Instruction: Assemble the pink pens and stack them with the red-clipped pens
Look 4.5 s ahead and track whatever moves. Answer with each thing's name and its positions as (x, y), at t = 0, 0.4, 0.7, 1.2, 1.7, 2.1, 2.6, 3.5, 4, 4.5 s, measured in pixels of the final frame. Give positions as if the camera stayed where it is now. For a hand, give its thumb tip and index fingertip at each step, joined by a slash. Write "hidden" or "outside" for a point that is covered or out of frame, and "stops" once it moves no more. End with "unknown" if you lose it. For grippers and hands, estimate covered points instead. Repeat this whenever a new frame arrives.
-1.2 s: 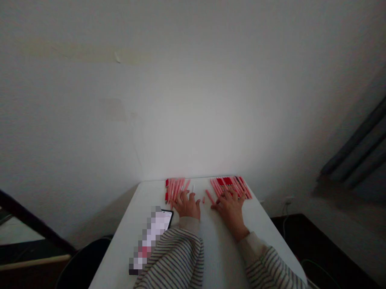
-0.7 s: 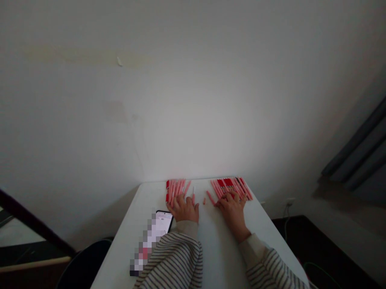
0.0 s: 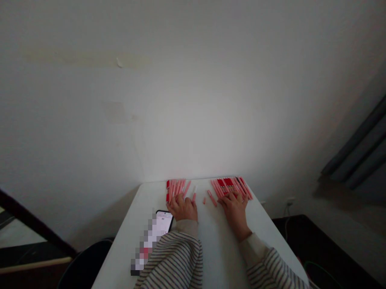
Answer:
short pink pen grip tube: (194, 197) (204, 197) (207, 200) (203, 198) (199, 196) (196, 196) (192, 198) stops
white pen refill: (195, 190) (212, 193) (215, 200) (214, 197) (219, 196) (222, 196) (222, 195) (215, 199) (212, 200) (217, 198)
left hand: (191, 200)/(189, 202) (199, 198)/(198, 200) (201, 199)/(201, 201) (196, 199)/(197, 198) (193, 197)/(193, 198) (192, 199)/(190, 200) (191, 200)/(187, 201) (200, 201)/(198, 196) (199, 202)/(200, 200) (195, 202)/(195, 201)
right hand: (220, 201)/(219, 202) (224, 198)/(222, 190) (222, 199)/(219, 195) (226, 198)/(223, 196) (229, 198)/(225, 196) (228, 198)/(225, 196) (228, 198)/(225, 196) (224, 200)/(221, 198) (222, 201)/(220, 199) (225, 199)/(222, 198)

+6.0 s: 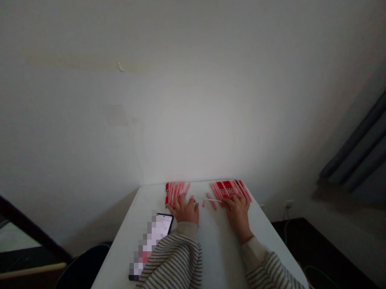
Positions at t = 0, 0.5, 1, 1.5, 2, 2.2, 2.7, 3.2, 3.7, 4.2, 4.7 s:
white pen refill: (215, 201) (212, 203) (211, 200) (198, 197) stops
left hand: (196, 205)/(195, 201) (202, 206)/(202, 205) (198, 203)/(198, 204) (195, 207)/(195, 200) (198, 209)/(196, 204) (198, 209)/(197, 204) (197, 213)/(192, 201) stops
right hand: (225, 202)/(223, 201) (222, 203)/(220, 201) (225, 201)/(222, 197) (226, 201)/(223, 197) (226, 202)/(223, 198) (225, 201)/(222, 198) (225, 206)/(223, 199) (224, 209)/(221, 204) (211, 204)/(207, 198) (208, 205)/(205, 204) (207, 210)/(206, 211)

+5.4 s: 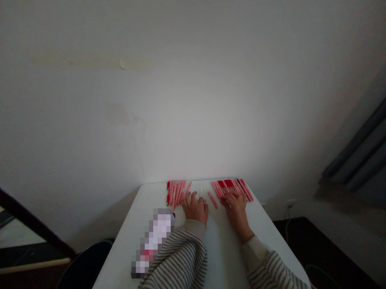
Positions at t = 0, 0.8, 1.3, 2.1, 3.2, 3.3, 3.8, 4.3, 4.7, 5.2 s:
small pink pen end piece: (204, 201) (207, 202) (208, 203) (211, 206) (210, 205) (210, 205) (208, 201) (203, 200) (201, 199) (200, 199)
right hand: (222, 200)/(221, 198) (220, 203)/(217, 199) (219, 204)/(216, 200) (216, 206)/(214, 202) (217, 204)/(217, 204) (217, 204)/(217, 204) (220, 204)/(217, 198) (217, 206)/(218, 204) (219, 205)/(218, 204) (222, 202)/(221, 200)

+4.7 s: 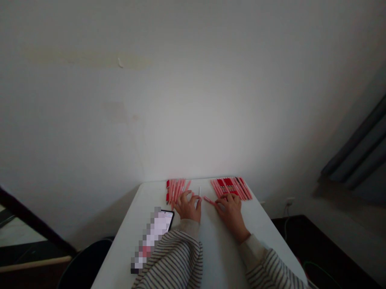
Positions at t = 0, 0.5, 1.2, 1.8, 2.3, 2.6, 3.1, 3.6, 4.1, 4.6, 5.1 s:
pink pen barrel with red clip: (210, 201) (213, 197) (211, 200) (210, 201) (215, 196) (222, 194) (221, 195) (219, 199) stops
right hand: (217, 203)/(216, 202) (220, 201)/(219, 199) (220, 200)/(218, 198) (218, 202)/(214, 198) (221, 199)/(218, 195) (223, 198)/(222, 194) (221, 199)/(221, 197) (218, 202)/(218, 199) (219, 201)/(218, 197) (220, 201)/(219, 197) (217, 203)/(217, 201)

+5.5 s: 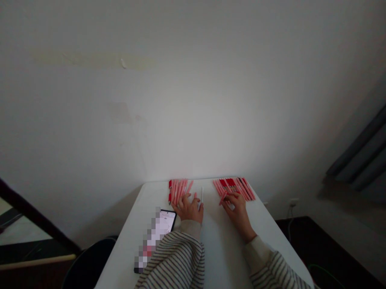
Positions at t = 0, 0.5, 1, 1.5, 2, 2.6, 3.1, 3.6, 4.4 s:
white pen refill: (202, 195) (202, 195) (202, 195) (202, 195) (200, 196) (202, 195) (204, 191) (207, 195) (209, 201)
left hand: (200, 205)/(199, 202) (200, 205)/(199, 202) (204, 208)/(203, 203) (205, 208)/(203, 203) (201, 207)/(200, 205) (199, 207)/(200, 206) (196, 197)/(195, 198) (193, 197)/(193, 198) (197, 197)/(199, 200)

